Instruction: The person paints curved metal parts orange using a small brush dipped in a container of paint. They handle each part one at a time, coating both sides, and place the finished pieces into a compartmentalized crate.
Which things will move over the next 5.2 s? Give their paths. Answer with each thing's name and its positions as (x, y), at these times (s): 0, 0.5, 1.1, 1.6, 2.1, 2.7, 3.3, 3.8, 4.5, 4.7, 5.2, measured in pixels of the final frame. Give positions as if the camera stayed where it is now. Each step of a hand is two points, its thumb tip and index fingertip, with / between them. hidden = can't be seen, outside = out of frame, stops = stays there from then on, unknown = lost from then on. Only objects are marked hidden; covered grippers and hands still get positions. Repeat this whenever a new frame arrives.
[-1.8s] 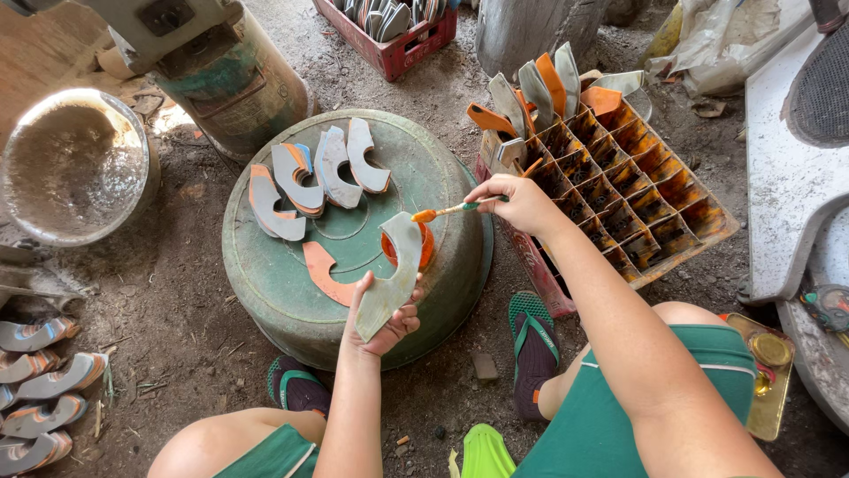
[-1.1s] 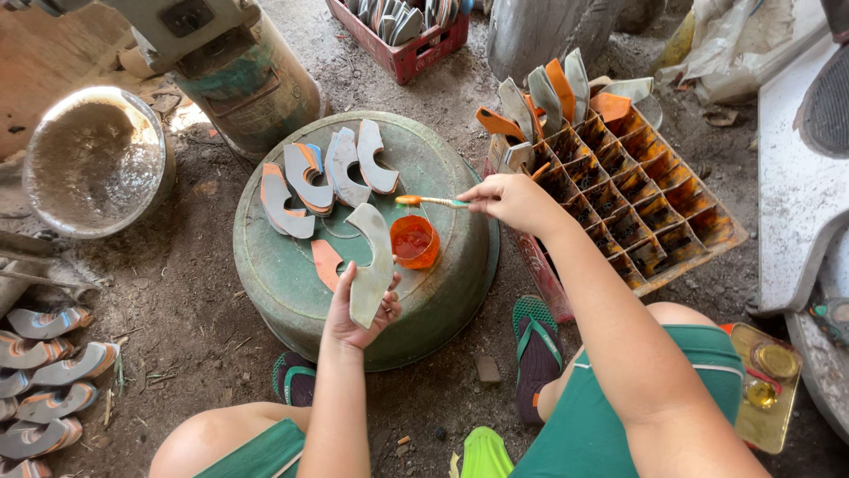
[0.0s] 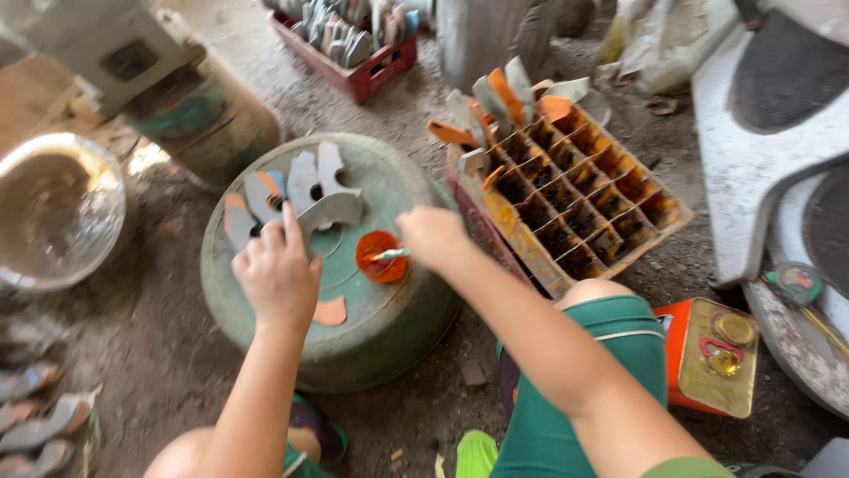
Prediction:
grey curved flat piece: (329, 208) (400, 159) (577, 91) hidden hidden (553, 137) hidden hidden (561, 139) stops
orange curved flat piece with pale back: (328, 312) (328, 312) (328, 312) (328, 312) (328, 312) (328, 312) (328, 312) (328, 312) (328, 312) (328, 312) (349, 269)
green and white toothbrush: (389, 255) (413, 261) (413, 261) (413, 261) (413, 261) (413, 261) (413, 261) (413, 261) (413, 261) (413, 261) (443, 243)
left hand: (318, 261)/(287, 206) (364, 183)/(368, 151) (532, 110)/(547, 82) (531, 138)/(550, 118) (533, 140)/(561, 126) (531, 135)/(561, 121) (516, 153)/(579, 112) (523, 162)/(580, 120) (470, 68)/(499, 37) (363, 106)/(372, 69) (369, 278)/(328, 279)
right hand: (403, 240)/(409, 233) (549, 137)/(550, 127) (638, 109)/(641, 102) (598, 133)/(601, 127) (592, 135)/(596, 131) (586, 142)/(588, 136) (535, 147)/(544, 142) (536, 143)/(543, 148) (566, 115)/(575, 109) (619, 76)/(623, 76) (460, 261)/(463, 242)

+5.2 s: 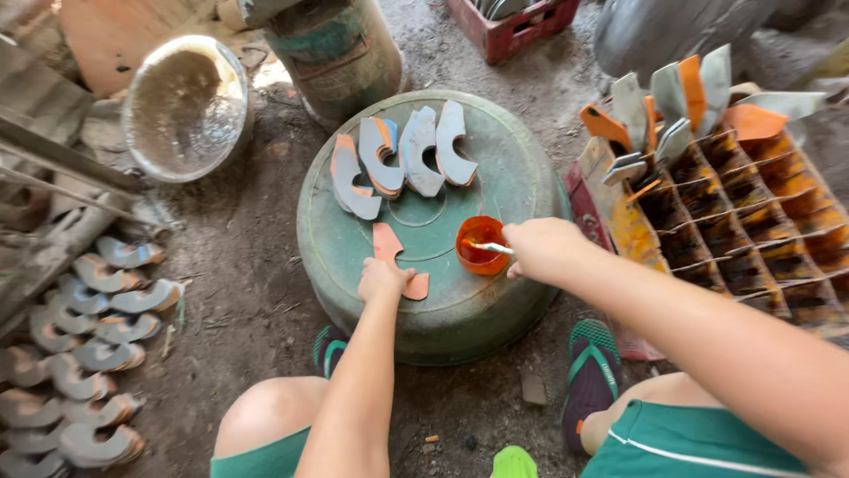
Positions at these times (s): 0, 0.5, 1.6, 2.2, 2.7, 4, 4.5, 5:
orange curved flat piece with pale back: (393, 262) (383, 239) (376, 249) (385, 254) (385, 250) stops
green and white toothbrush: (495, 248) (486, 240) (463, 227) (464, 244) (466, 245) (465, 221) (470, 227) (462, 234)
left hand: (412, 271)/(371, 270) (383, 247)/(381, 246) (374, 256)/(384, 253) (382, 259)/(389, 254) (384, 257)/(391, 251) stops
right hand: (513, 273)/(517, 251) (515, 243)/(517, 242) (499, 260)/(504, 252) (493, 262)/(498, 255) (495, 264)/(503, 260) (499, 245)/(494, 240) (501, 246)/(498, 236) (482, 248)/(480, 234)

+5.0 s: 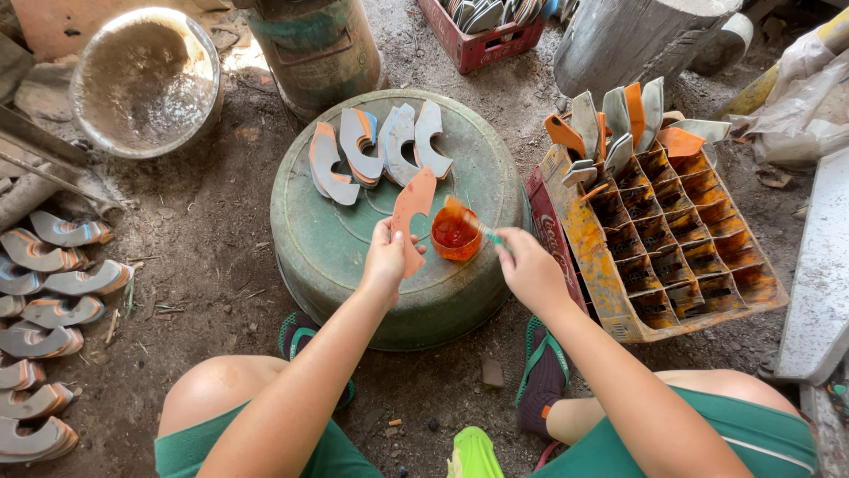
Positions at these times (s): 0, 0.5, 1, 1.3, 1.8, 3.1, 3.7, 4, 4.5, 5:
orange curved flat piece with pale back: (406, 220) (410, 227) (416, 224) (399, 207) (411, 225) (435, 222) (433, 219) (422, 215) (441, 226) (430, 219)
green and white toothbrush: (484, 230) (482, 236) (481, 229) (483, 243) (485, 226) (488, 226) (493, 218) (474, 234) (502, 215) (483, 228)
left hand: (398, 233)/(404, 223) (403, 238)/(408, 228) (413, 237)/(417, 226) (395, 226)/(399, 213) (405, 237)/(412, 229) (423, 235)/(433, 226) (418, 231)/(429, 223) (411, 227)/(420, 220) (429, 237)/(439, 230) (418, 229)/(428, 224)
right hand: (498, 249)/(499, 235) (498, 253)/(499, 243) (497, 251)/(498, 241) (497, 257)/(499, 248) (500, 251)/(494, 243) (500, 245)/(502, 233) (506, 241)/(509, 226) (490, 253)/(491, 239) (512, 234)/(517, 226) (500, 248)/(502, 237)

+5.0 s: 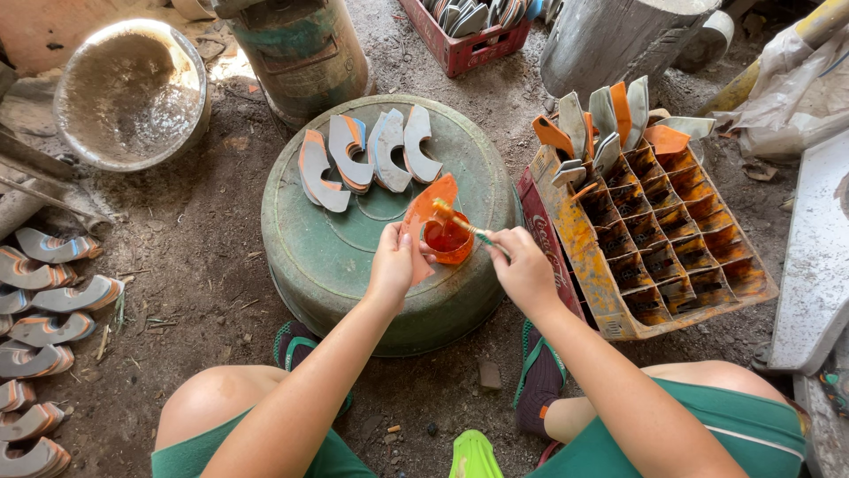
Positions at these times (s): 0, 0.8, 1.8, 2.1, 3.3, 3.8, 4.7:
orange curved flat piece with pale back: (418, 222) (415, 212) (432, 229) (433, 232) (426, 218) (409, 217) (418, 226)
green and white toothbrush: (471, 228) (492, 210) (483, 225) (479, 235) (472, 234) (466, 236) (462, 226)
left hand: (407, 232)/(417, 226) (400, 226)/(408, 228) (409, 262)/(413, 238) (409, 266)/(415, 240) (410, 252)/(406, 228) (390, 224)/(406, 228) (404, 233)/(416, 231)
right hand: (489, 248)/(490, 237) (504, 233)/(506, 224) (492, 253)/(493, 242) (485, 258)/(487, 247) (486, 252)/(489, 241) (488, 254)/(481, 252) (475, 250)/(474, 239)

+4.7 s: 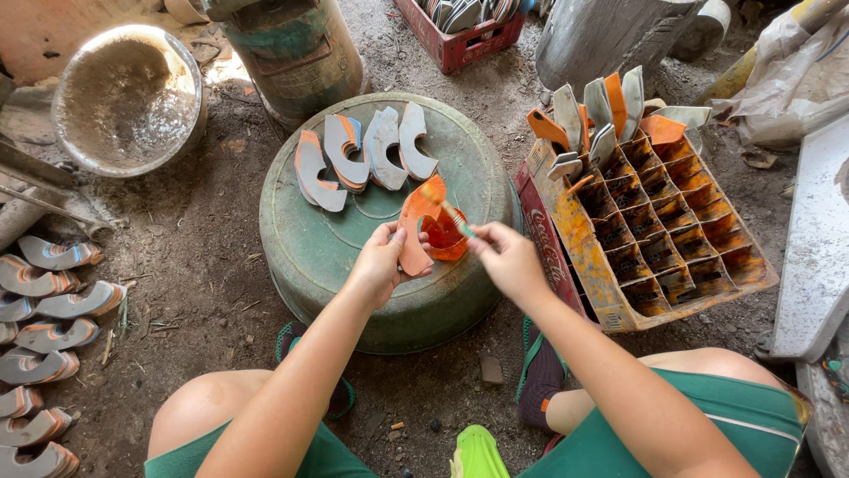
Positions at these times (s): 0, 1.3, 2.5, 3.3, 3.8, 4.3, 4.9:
orange curved flat piece with pale back: (414, 222) (426, 223) (416, 213) (418, 209) (416, 209) (432, 224) (435, 222)
green and white toothbrush: (458, 220) (485, 202) (488, 203) (444, 243) (438, 256) (458, 233) (490, 201)
left hand: (400, 229)/(412, 227) (412, 239)/(419, 228) (402, 229)/(410, 215) (408, 261)/(400, 228) (403, 266)/(396, 233) (415, 276)/(410, 239) (414, 271)/(410, 237)
right hand: (471, 244)/(470, 233) (495, 225)/(496, 216) (500, 226)/(503, 221) (467, 264)/(466, 253) (469, 269)/(465, 259) (483, 246)/(481, 236) (509, 222)/(510, 209)

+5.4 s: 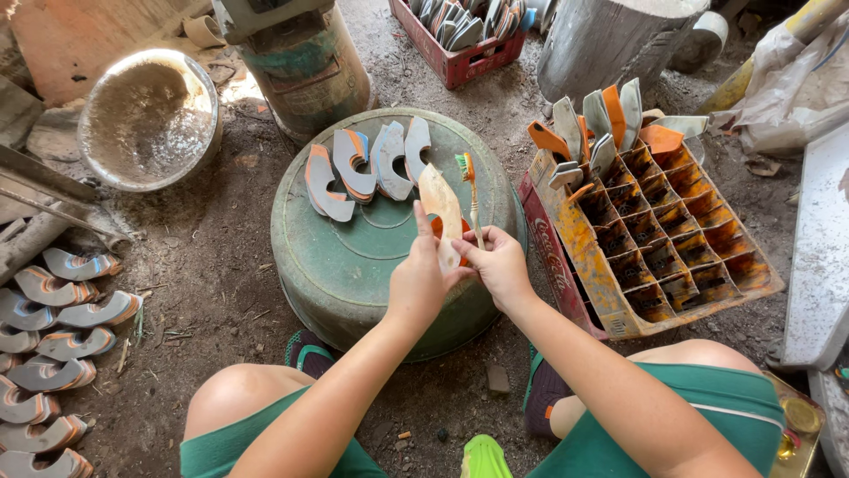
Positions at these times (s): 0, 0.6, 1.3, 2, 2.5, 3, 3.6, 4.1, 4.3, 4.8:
orange curved flat piece with pale back: (446, 215) (477, 256) (416, 226) (404, 224) (402, 225) (400, 225) (428, 220) (430, 220) (426, 218) (417, 211)
green and white toothbrush: (474, 202) (475, 205) (441, 244) (463, 242) (473, 229) (471, 237) (452, 246) (446, 246) (452, 237) (455, 243)
left hand: (473, 275)/(410, 206) (443, 278)/(446, 231) (402, 249)/(387, 238) (378, 240)/(374, 235) (391, 250)/(375, 240) (394, 252)/(375, 243) (411, 245)/(401, 235) (408, 244)/(402, 234) (411, 239)/(399, 232) (406, 233)/(389, 227)
right hand: (463, 239)/(465, 239) (486, 246)/(481, 242) (466, 260)/(470, 264) (483, 243)/(488, 241) (487, 234)/(498, 231) (490, 258)/(498, 250) (471, 263)/(476, 254) (462, 259)/(468, 253) (462, 257)/(468, 251) (475, 260)/(481, 255)

